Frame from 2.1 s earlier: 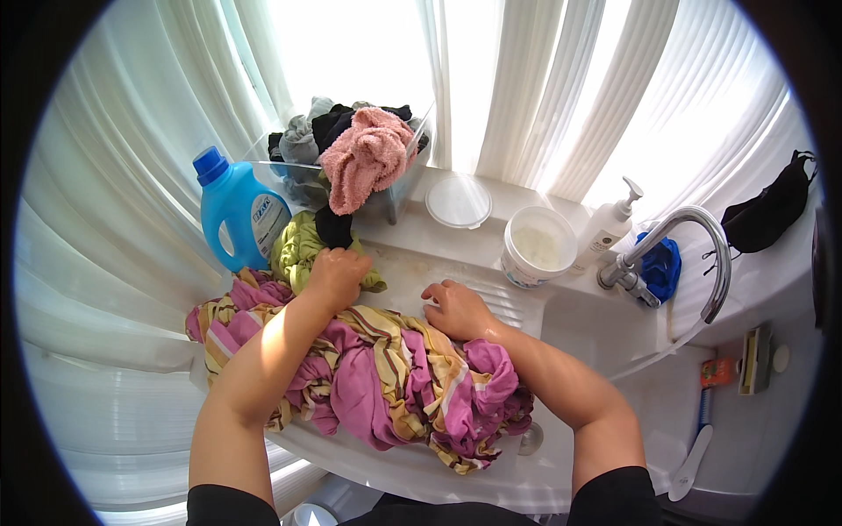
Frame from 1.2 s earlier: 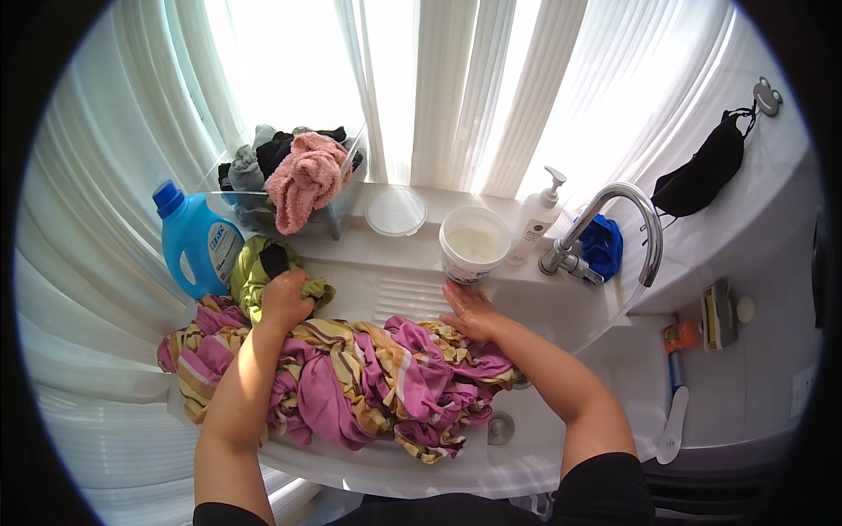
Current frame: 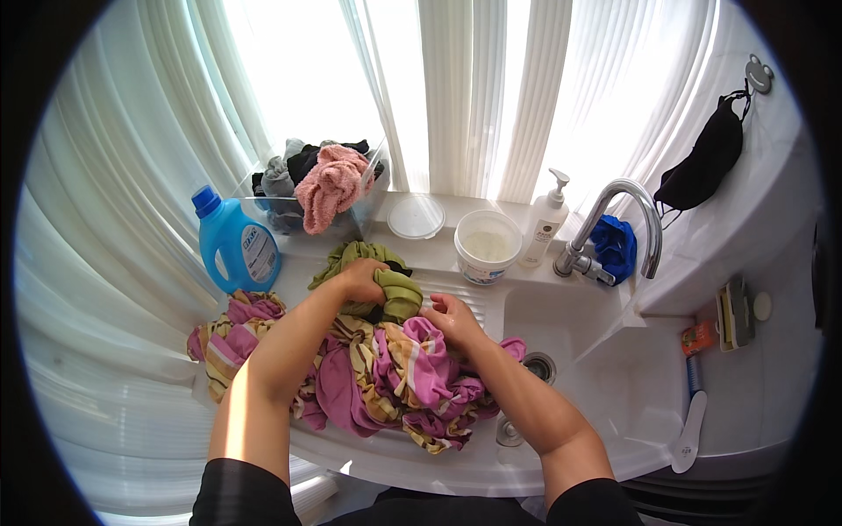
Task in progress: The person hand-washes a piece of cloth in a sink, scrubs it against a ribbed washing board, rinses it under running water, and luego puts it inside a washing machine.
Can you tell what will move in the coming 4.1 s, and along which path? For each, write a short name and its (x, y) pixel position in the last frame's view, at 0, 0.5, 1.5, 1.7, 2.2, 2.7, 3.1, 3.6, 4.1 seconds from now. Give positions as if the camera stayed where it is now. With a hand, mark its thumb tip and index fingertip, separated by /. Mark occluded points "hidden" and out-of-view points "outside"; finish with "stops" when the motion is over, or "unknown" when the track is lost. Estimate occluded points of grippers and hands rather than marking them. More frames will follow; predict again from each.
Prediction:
olive green cloth: (375, 280) (439, 296) (613, 361) (612, 371) (605, 416) (588, 415) (586, 417) (589, 414) (603, 414)
black sock: hidden hidden hidden hidden (578, 346) (554, 335) (564, 377) (553, 375) (557, 370)
left hand: (385, 301)/(389, 280) (423, 295)/(448, 286) (575, 329)/(577, 322) (572, 335)/(578, 343) (592, 396)/(586, 396) (556, 424)/(543, 396) (530, 419)/(524, 410) (528, 411)/(520, 398) (557, 376)/(550, 372)
right hand: (421, 309)/(433, 293) (465, 277)/(460, 281) (611, 348)/(592, 348) (590, 367)/(585, 357) (604, 392)/(586, 388) (546, 356)/(541, 339) (563, 377)/(556, 368) (558, 371)/(551, 356) (562, 363)/(551, 357)

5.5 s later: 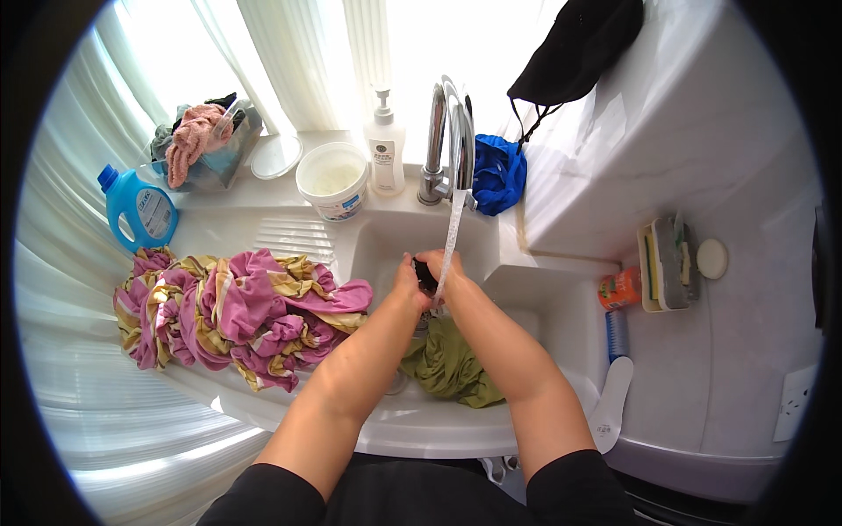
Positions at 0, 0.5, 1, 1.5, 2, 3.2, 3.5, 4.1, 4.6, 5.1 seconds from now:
black sock: (425, 276) (427, 285) (430, 293) (434, 307) (438, 301) (428, 293) (442, 285) (431, 298) (420, 310) (284, 392)
left hand: (407, 252)/(434, 258) (423, 272)/(440, 278) (389, 267)/(410, 273) (408, 287)/(431, 289) (431, 277)/(439, 271) (418, 270)/(430, 271) (425, 260)/(440, 269) (412, 262)/(426, 277) (405, 284)/(420, 294) (241, 404)/(250, 394)
right hand: (415, 251)/(418, 260) (428, 276)/(427, 270) (435, 276)/(430, 274) (446, 277)/(428, 286) (446, 276)/(454, 266) (439, 275)/(443, 258) (465, 212)/(474, 196) (426, 272)/(419, 262) (427, 286)/(413, 287) (270, 392)/(271, 384)

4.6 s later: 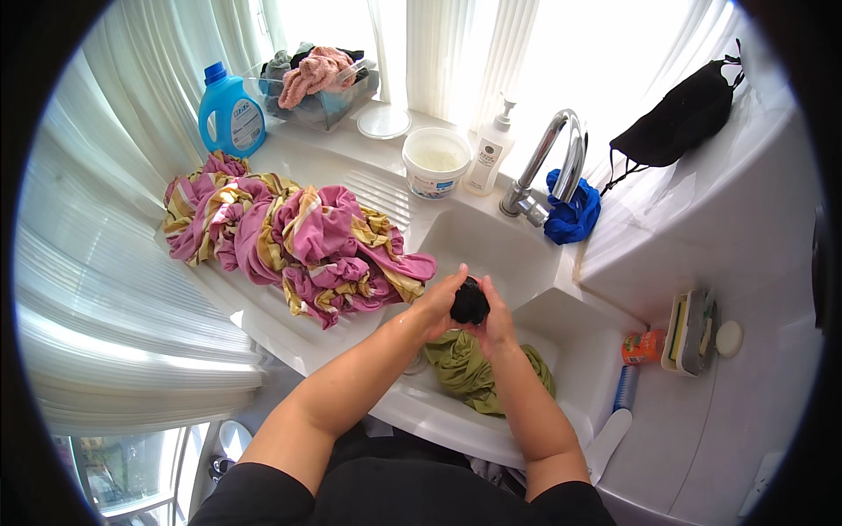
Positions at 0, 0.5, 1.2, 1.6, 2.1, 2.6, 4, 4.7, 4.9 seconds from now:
olive green cloth: (476, 373) (476, 373) (476, 373) (476, 373) (476, 373) (476, 373) (476, 373) (461, 355) (465, 355)
black sock: (470, 302) (304, 334) (168, 446) (168, 468) (159, 443) (185, 434) hidden hidden hidden
left hand: (469, 273)/(477, 287) (274, 320)/(287, 314) (154, 457)/(154, 454) (163, 473)/(166, 470) (174, 464)/(191, 461) (186, 442)/(188, 436) (212, 405)/(219, 403) (418, 310)/(420, 309) (439, 303)/(432, 302)
right hand: (487, 281)/(470, 280) (314, 317)/(315, 311) (165, 420)/(164, 416) (161, 457)/(159, 458) (160, 443)/(161, 439) (183, 427)/(184, 425) (231, 417)/(233, 416) (470, 370)/(475, 334) (478, 375)/(471, 351)

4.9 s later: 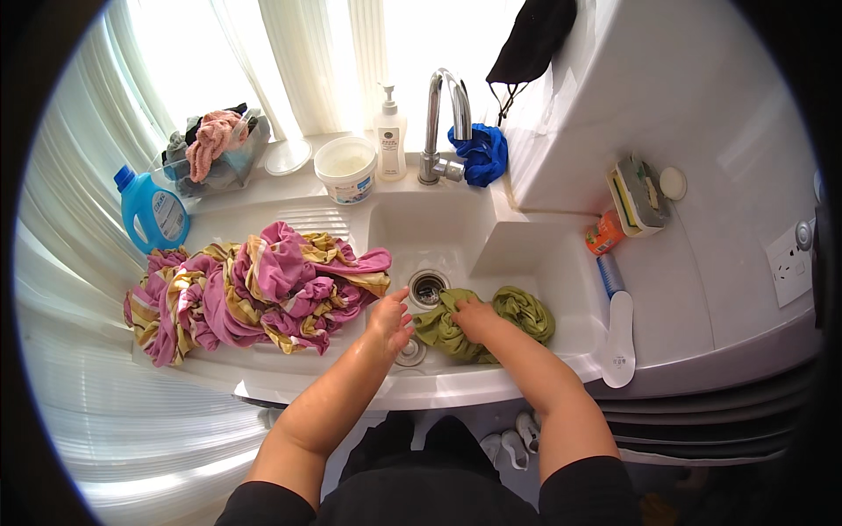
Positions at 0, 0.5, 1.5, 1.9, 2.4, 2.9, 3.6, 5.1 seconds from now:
olive green cloth: (451, 325) (496, 281) (438, 232) (414, 214) (401, 208) (410, 219) (423, 257) (443, 275)
small blue-tipped drain hair catcher: hidden hidden hidden hidden hidden (443, 302) (454, 278) (501, 194)
left hand: (404, 289)/(398, 293) (455, 261)/(495, 268) (409, 225)/(427, 222) (375, 208)/(391, 200) (354, 221)/(370, 214) (370, 220)/(389, 214) (396, 242)/(413, 238) (442, 259)/(447, 260)
right hand: (472, 336)/(454, 319) (506, 271)/(487, 252) (452, 189)/(456, 194) (440, 274)/(444, 274) (412, 298)/(412, 299) (444, 303)/(445, 309) (451, 284)/(446, 278) (458, 240)/(443, 254)

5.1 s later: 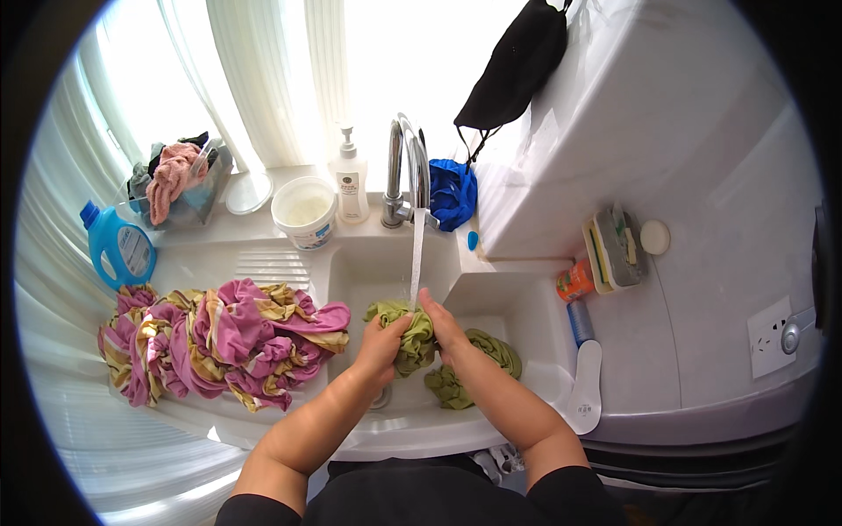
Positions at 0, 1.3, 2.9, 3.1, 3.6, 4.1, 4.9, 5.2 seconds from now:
olive green cloth: (407, 334) (408, 335) (414, 315) (406, 312) (409, 321) (402, 313) (446, 329) (423, 332)
left hand: (406, 314)/(412, 312) (405, 319)/(405, 317) (407, 291)/(402, 287) (388, 283)/(377, 280) (399, 331)/(386, 321) (391, 302)/(399, 300) (449, 332)/(443, 321) (421, 327)/(414, 320)
right hand: (424, 290)/(410, 300) (417, 311)/(407, 317) (453, 296)/(416, 303) (448, 296)/(406, 309) (423, 296)/(405, 297) (422, 286)/(431, 279) (452, 314)/(440, 314) (426, 307)/(415, 316)

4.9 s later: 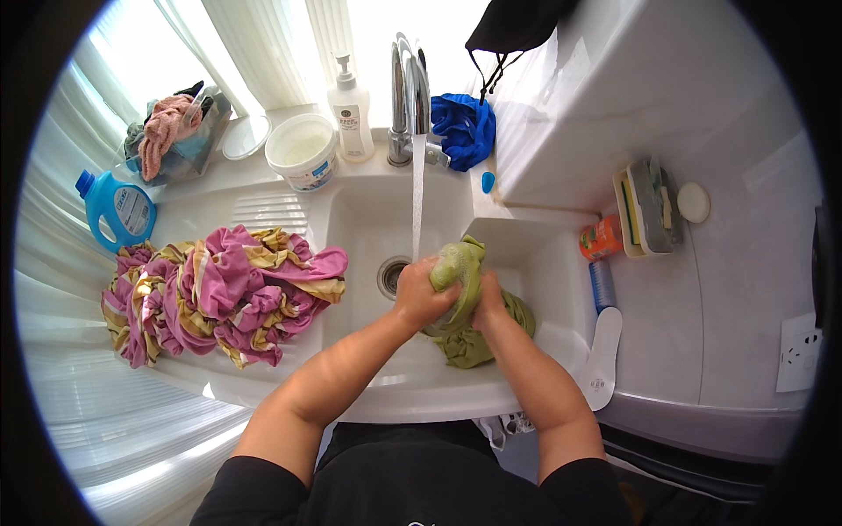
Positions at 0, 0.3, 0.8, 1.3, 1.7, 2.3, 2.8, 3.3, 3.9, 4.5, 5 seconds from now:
olive green cloth: (455, 280) (430, 281) (360, 281) (345, 268) (350, 275) (414, 305) (407, 249) (394, 272) (404, 268) stops
round metal drain stopper: (376, 345) (376, 345) (392, 303) (403, 275) hidden hidden hidden hidden hidden hidden hidden
left hand: (458, 284)/(452, 270) (427, 276)/(420, 268) (329, 260)/(334, 255) (294, 255)/(314, 245) (303, 257)/(318, 248) (406, 286)/(384, 281) (381, 248)/(409, 260) (366, 241)/(400, 242) (393, 254)/(410, 253) (391, 266)/(406, 267) (386, 246)/(401, 248)
right hand: (463, 264)/(450, 263) (435, 254)/(423, 263) (367, 339)/(357, 319) (398, 286)/(406, 279) (399, 284)/(403, 270) (436, 255)/(426, 260) (450, 210)/(440, 205) (395, 284)/(394, 274) (405, 260)/(416, 257) (405, 276)/(412, 283) (434, 268)/(449, 262)

